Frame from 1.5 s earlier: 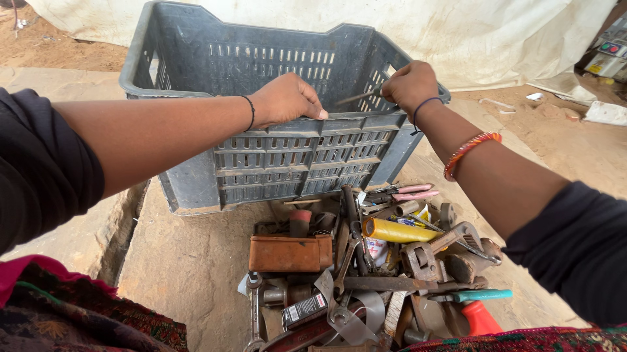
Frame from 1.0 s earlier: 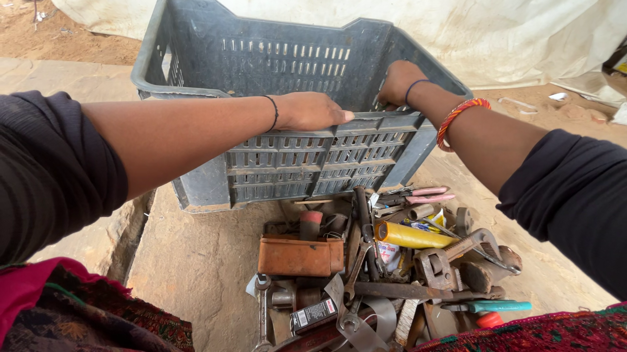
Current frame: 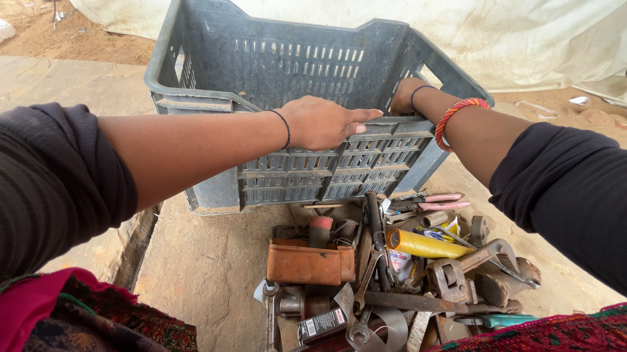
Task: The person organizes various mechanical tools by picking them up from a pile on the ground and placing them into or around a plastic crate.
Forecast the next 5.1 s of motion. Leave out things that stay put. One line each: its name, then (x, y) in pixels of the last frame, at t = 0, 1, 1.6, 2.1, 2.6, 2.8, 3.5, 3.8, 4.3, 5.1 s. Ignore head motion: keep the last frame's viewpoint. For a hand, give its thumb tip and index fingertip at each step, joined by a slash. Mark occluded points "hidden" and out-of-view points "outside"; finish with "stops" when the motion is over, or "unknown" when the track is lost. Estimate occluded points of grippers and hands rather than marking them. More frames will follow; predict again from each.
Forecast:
yellow tube: (427, 245) (427, 245) (405, 243) (418, 234) (441, 232) (435, 237) (453, 293) stops
right hand: (396, 118)/(406, 112) (389, 152)/(394, 122) (417, 244)/(404, 228) (416, 244)/(418, 218) (424, 235)/(435, 215) (420, 241)/(425, 220) (390, 223)/(396, 221) (382, 236)/(394, 228) (389, 231)/(389, 228) (380, 224)/(385, 216)

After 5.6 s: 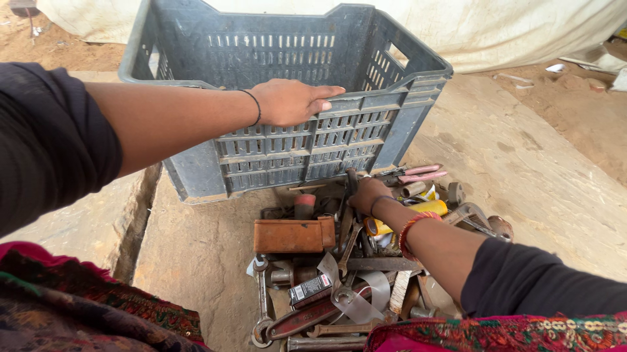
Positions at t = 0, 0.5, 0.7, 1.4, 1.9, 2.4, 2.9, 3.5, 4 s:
rusty open-ended wrench: (349, 247) (349, 247) (349, 247) (353, 238) (354, 235) (351, 209) (375, 167) (365, 140) (356, 138)
black metal rod: (356, 197) (348, 199) (352, 207) (359, 218) stops
left hand: (327, 103)/(343, 87) (326, 103)/(340, 87) (325, 102)/(340, 88) (325, 104)/(339, 88) (336, 130)/(355, 103) (364, 192)/(356, 190) (372, 141)/(370, 138) (360, 96)/(357, 108) (355, 95)/(351, 105)
right hand: (347, 203)/(361, 194) (341, 207)/(353, 196) (345, 220)/(356, 206) (366, 232)/(363, 216) (363, 222)/(366, 213) (364, 176)/(362, 173) (383, 139)/(378, 146) (368, 144)/(359, 161) (353, 164)/(345, 154)

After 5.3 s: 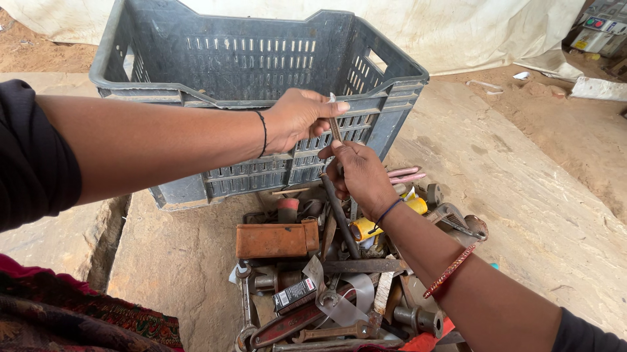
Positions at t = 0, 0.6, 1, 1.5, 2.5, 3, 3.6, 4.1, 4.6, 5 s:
rusty open-ended wrench: (336, 132) (334, 130) (342, 130) (338, 131) (326, 122) (337, 55) (350, 85) hidden hidden hidden
left hand: (344, 108)/(337, 113) (338, 90)/(336, 116) (346, 109)/(345, 115) (340, 102)/(339, 121) (332, 84)/(330, 110) (286, 54)/(289, 71) (297, 77)/(297, 88) (296, 79)/(295, 90) (299, 82)/(294, 96) (307, 93)/(297, 101)
right hand: (336, 143)/(324, 160) (323, 143)/(326, 158) (349, 125)/(337, 152) (341, 126)/(338, 154) (323, 141)/(318, 152) (360, 62)/(353, 73) (350, 80)/(350, 83) (356, 76)/(349, 77) (362, 149)/(359, 150) (338, 209)/(348, 208)

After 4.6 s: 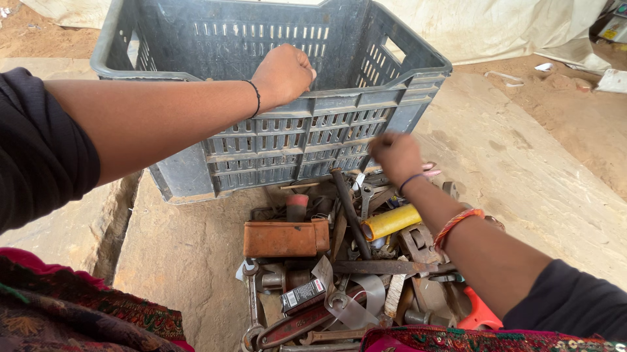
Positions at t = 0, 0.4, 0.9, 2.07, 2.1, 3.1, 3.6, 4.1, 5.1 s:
shiny silver open-ended wrench: (365, 204) (365, 204) (365, 204) (365, 204) (365, 204) (366, 198) (370, 198) (368, 199) (364, 189)
left hand: (311, 72)/(305, 88) (319, 85)/(309, 93) (318, 83)/(308, 92) (319, 84)/(310, 94) (318, 84)/(309, 93) (324, 78)/(325, 76) (365, 180)/(359, 180) (362, 176)/(360, 180) (357, 164)/(354, 167)
right hand: (375, 144)/(371, 145) (347, 205)/(357, 204) (345, 206)/(352, 204) (371, 182)/(372, 188) (374, 180)/(372, 186) (372, 177)/(369, 175) (368, 188)/(366, 182) (366, 189)/(365, 181) (363, 190)/(360, 184)

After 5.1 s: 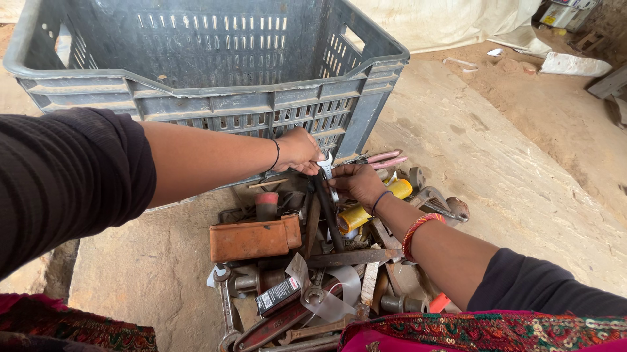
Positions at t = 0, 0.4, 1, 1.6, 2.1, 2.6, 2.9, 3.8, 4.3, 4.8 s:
shiny silver open-ended wrench: (330, 182) (332, 179) (332, 178) (333, 176) (332, 159) (325, 154) (322, 151) (320, 154) (332, 162) (334, 133)
left hand: (323, 157)/(320, 160) (324, 157)/(322, 160) (323, 153)/(323, 158) (324, 149)/(323, 153) (331, 148)/(328, 151) (324, 132)/(322, 138) (322, 129)/(320, 134) (324, 122)/(319, 132) (326, 116)/(323, 129) (333, 98)/(329, 107)
right hand: (331, 182)/(328, 177) (331, 180)/(330, 174) (332, 182)/(329, 178) (334, 186)/(332, 188) (333, 168)/(332, 169) (323, 165)/(319, 161) (337, 206)/(329, 199) (322, 175)/(320, 181) (334, 146)/(330, 175) (334, 147)/(334, 154)

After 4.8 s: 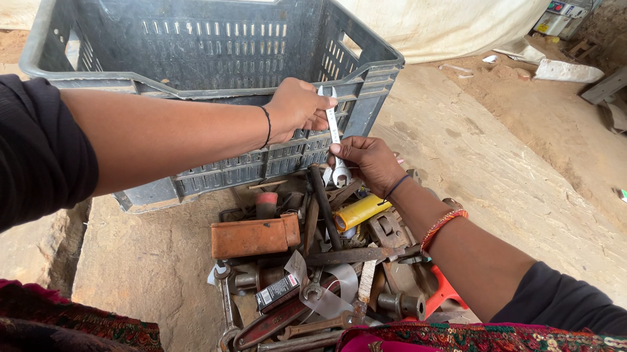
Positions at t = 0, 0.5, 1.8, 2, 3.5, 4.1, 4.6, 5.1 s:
shiny silver open-ended wrench: (334, 134) (334, 112) (322, 26) (312, 35) hidden hidden hidden hidden
left hand: (334, 101)/(330, 109) (335, 70)/(328, 86) (297, 48)/(294, 62) (300, 49)/(295, 65) (301, 52)/(294, 68) (302, 53)/(296, 69) (302, 52)/(296, 68) (314, 79)/(312, 83)
right hand: (335, 147)/(334, 154) (336, 145)/(331, 148) (328, 47)/(331, 52) (318, 48)/(322, 54) (324, 67)/(321, 57) (338, 187)/(342, 178) (342, 169)/(350, 162) (341, 113)/(337, 122)

